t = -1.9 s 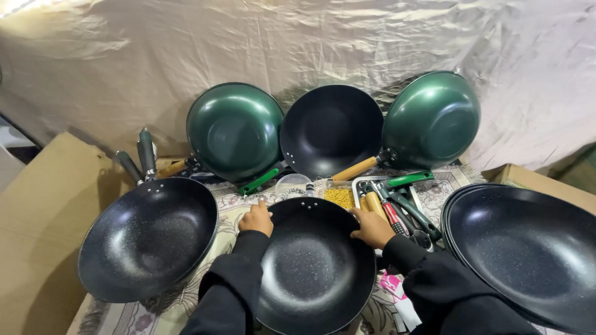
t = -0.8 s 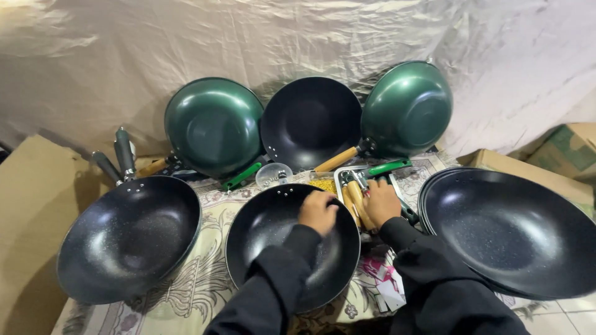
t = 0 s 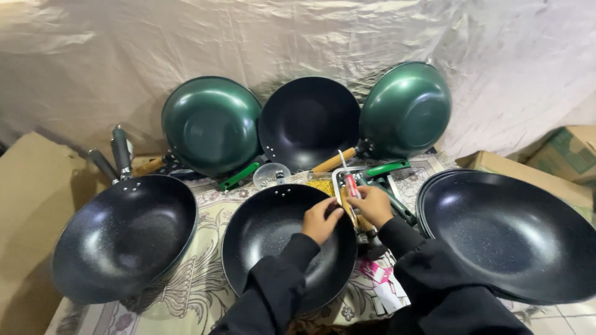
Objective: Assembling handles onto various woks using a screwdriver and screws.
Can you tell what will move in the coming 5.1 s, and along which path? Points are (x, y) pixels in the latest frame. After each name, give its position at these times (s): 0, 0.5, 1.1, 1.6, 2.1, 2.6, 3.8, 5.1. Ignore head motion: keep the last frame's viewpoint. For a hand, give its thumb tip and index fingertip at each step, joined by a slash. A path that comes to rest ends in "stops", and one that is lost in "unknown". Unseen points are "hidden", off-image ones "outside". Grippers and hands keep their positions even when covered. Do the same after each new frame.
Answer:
red and white screwdriver: (351, 185) (292, 214) (287, 216) stops
left hand: (342, 209)/(337, 199) (302, 222)/(300, 221) (295, 223)/(292, 224) (294, 226)/(292, 225) (295, 224)/(290, 224) (295, 222)/(289, 224) (289, 226)/(285, 215) (296, 223)/(284, 215)
right hand: (345, 196)/(352, 192) (287, 230)/(294, 229) (285, 231)/(290, 233) (286, 232)/(291, 236) (287, 233)/(291, 236) (288, 234)/(292, 235) (286, 238)/(292, 221) (292, 235)/(298, 216)

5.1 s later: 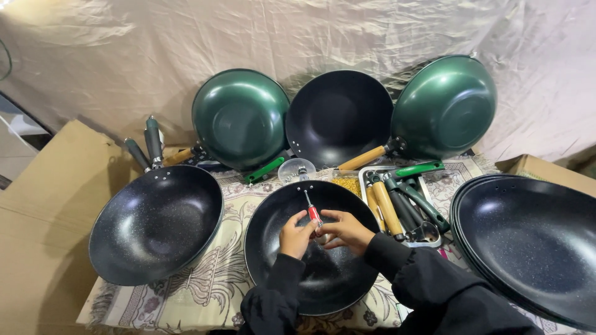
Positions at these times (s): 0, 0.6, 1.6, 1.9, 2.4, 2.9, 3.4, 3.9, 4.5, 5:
right hand: (316, 233)/(322, 214) (312, 237)/(318, 216) (310, 234)/(317, 218) (312, 238)/(317, 220) (307, 241)/(313, 219) (306, 239)/(314, 219) (305, 237)/(314, 219) (307, 235)/(317, 227) (308, 229)/(311, 225) (308, 231)/(313, 216)

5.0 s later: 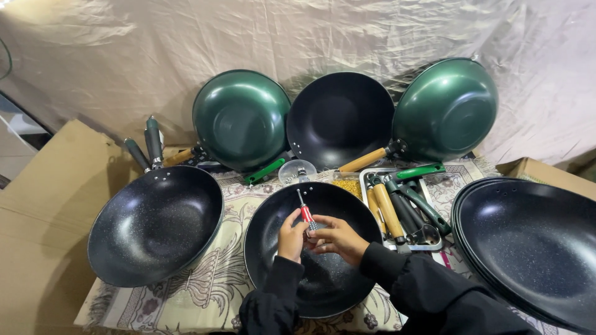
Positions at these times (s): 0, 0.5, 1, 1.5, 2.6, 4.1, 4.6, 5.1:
left hand: (308, 222)/(300, 207) (313, 223)/(297, 208) (316, 225)/(298, 208) (318, 223)/(302, 206) (314, 220)/(301, 207) (323, 231)/(304, 208) (324, 229)/(314, 217) (313, 226)/(308, 214)
right hand: (308, 233)/(313, 218) (308, 237)/(316, 223) (310, 235)/(316, 223) (311, 231)/(312, 222) (310, 231)/(314, 220) (311, 240)/(317, 227) stops

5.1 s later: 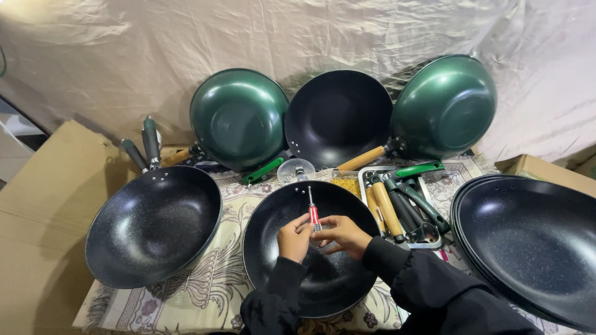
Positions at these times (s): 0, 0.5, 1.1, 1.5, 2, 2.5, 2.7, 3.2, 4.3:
left hand: (312, 225)/(307, 214) (317, 222)/(310, 215) (319, 226)/(312, 211) (315, 223)/(308, 212) (316, 221)/(308, 210) (319, 221)/(305, 210) (315, 220)/(306, 210) (320, 222)/(309, 211) (324, 231)/(309, 211)

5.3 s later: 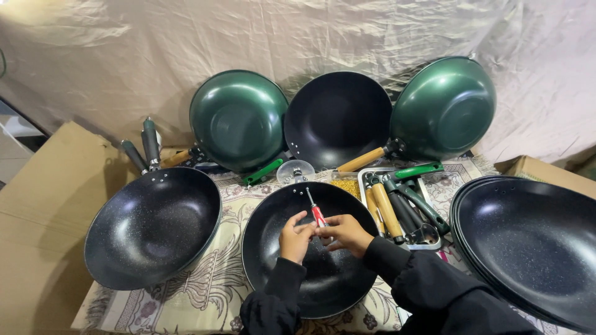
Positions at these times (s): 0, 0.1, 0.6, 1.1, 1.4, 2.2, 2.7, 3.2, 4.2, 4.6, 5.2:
red and white screwdriver: (317, 214) (315, 212) (314, 212) (313, 212) (313, 212) (312, 210) (314, 210) (327, 205) (399, 202) stops
left hand: (316, 224)/(307, 213) (315, 219)/(309, 213) (315, 223)/(320, 223) (314, 218)/(319, 226) (317, 224)/(318, 229) (313, 216)/(314, 214) (316, 217)/(309, 213) (330, 220)/(321, 206) (396, 227)/(396, 208) (385, 224)/(374, 192) (385, 257)/(387, 229)
right hand: (312, 232)/(318, 225) (312, 225)/(316, 221) (313, 223)/(327, 215) (316, 220)/(322, 211) (311, 229)/(319, 221) (315, 222)/(318, 214) (315, 226)/(317, 218) (326, 228)/(328, 216) (401, 220)/(403, 216) (392, 219)/(403, 216) (389, 206)/(390, 198)

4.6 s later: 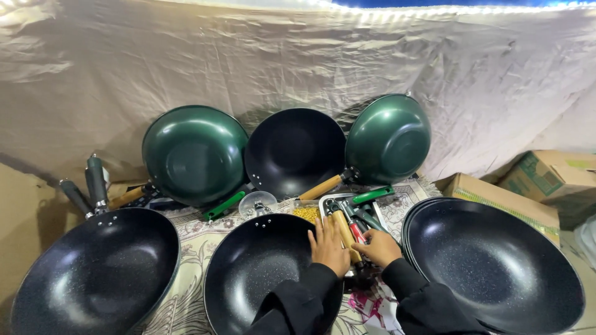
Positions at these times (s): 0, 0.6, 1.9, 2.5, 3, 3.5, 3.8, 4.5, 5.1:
black speckled wok without a handle: (273, 279) (273, 279) (268, 285) (263, 290) stops
black wok handle: (363, 237) (363, 237) (363, 237) (363, 237) (363, 237) (364, 233) (365, 231) (366, 225) (373, 212)
left hand: (348, 251)/(336, 220) (349, 287)/(349, 257) (314, 242)/(310, 230) (322, 253)/(316, 246) (347, 241)/(346, 237) (365, 241)/(361, 234) (363, 241)/(358, 234) (359, 248)/(357, 236) (360, 236)/(351, 222)
right hand: (353, 245)/(364, 241) (350, 233)/(350, 225) (335, 249)/(332, 236) (352, 235)/(343, 224) (378, 227)/(370, 221) (367, 230)/(365, 229) (361, 236)/(362, 229) (360, 235)/(360, 226) (368, 214)/(375, 208)

